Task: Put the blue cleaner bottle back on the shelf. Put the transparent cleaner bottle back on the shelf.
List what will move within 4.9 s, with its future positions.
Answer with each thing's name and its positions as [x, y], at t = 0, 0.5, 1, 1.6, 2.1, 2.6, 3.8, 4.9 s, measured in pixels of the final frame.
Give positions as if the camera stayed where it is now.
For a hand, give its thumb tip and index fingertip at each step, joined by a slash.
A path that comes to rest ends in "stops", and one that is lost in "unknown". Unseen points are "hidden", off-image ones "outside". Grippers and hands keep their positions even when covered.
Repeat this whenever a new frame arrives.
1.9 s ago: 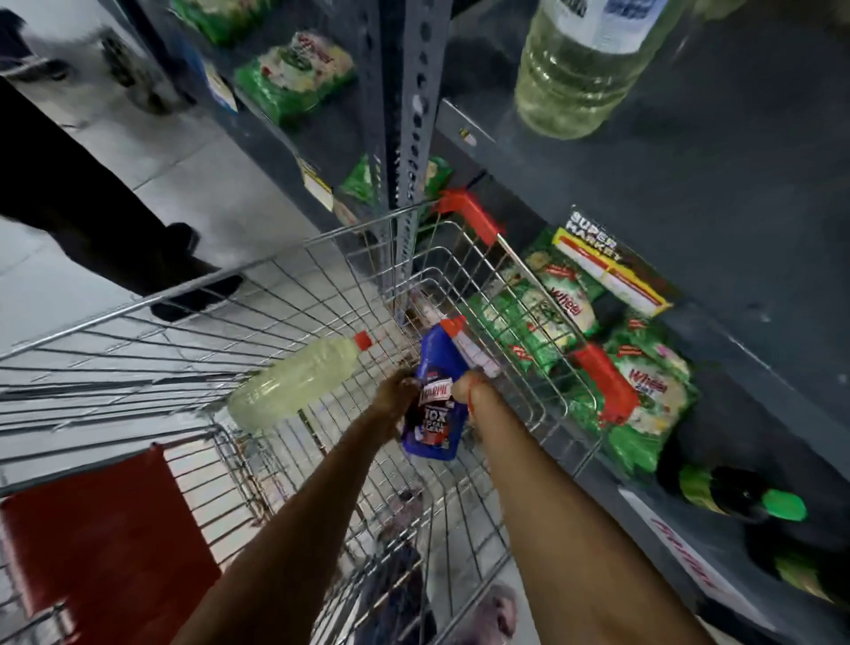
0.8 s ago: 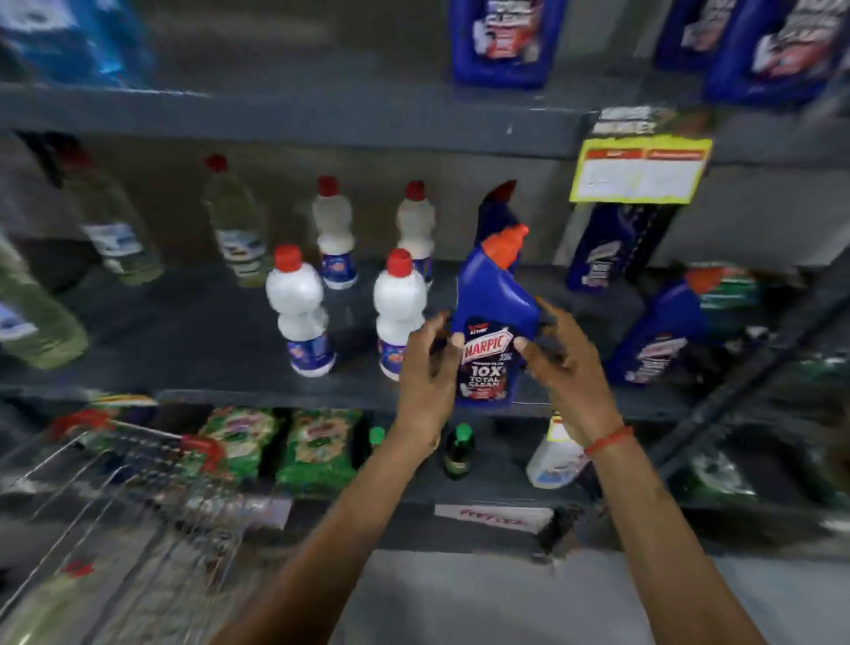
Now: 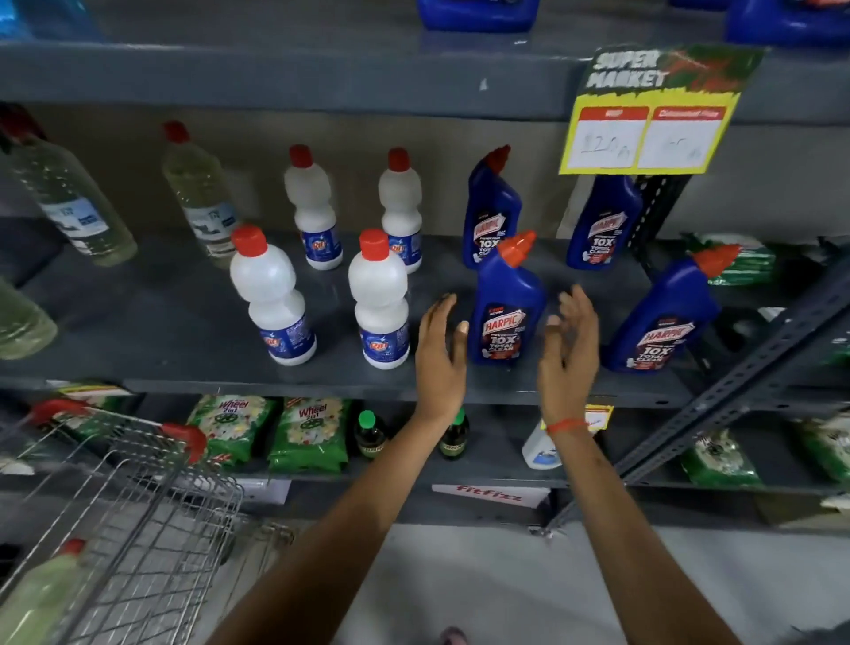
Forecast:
transparent cleaner bottle with red cap: [40, 596] [40, 596] [40, 596] [48, 620] [44, 637] [58, 627] [158, 279] [180, 289]
transparent cleaner bottle with red cap: [19, 322] [19, 322] [19, 322] [19, 322] [19, 322] [19, 322] [19, 322] outside
left hand: [462, 323]/[453, 296] [93, 447]/[105, 431] outside outside outside outside [140, 344]/[130, 304] [35, 346]/outside
right hand: [551, 318]/[572, 284] [130, 425]/[112, 401] [5, 583]/[16, 569] [0, 638]/[41, 639] [27, 634]/[44, 620] [63, 611]/[52, 643] [150, 320]/[157, 284] [126, 353]/[179, 312]

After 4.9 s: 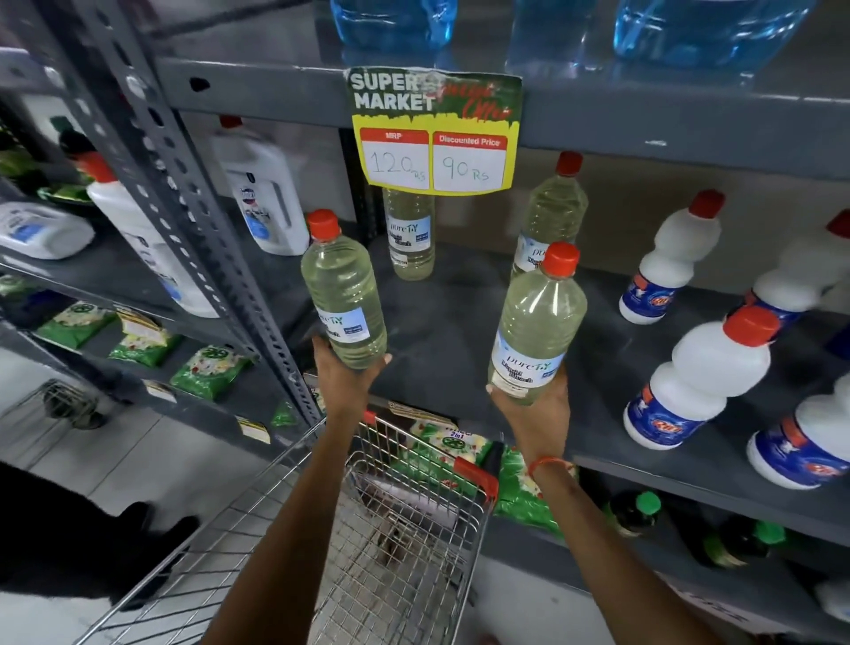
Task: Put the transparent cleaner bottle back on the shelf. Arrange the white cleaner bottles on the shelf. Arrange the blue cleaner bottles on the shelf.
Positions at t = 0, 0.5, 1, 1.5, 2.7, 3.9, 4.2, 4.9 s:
transparent cleaner bottle with red cap: [537, 327] [537, 332] [533, 329] [536, 328] [501, 340] stops
left hand: [392, 358]/[326, 331] [386, 354]/[335, 327] [388, 354]/[334, 328] [388, 354]/[338, 330] [555, 382]/[495, 343] [750, 446]/[653, 388] outside outside
right hand: [487, 389]/[537, 354] [486, 394]/[536, 367] [482, 391]/[535, 365] [484, 393]/[535, 370] [667, 407]/[689, 364] [812, 474]/outside outside outside

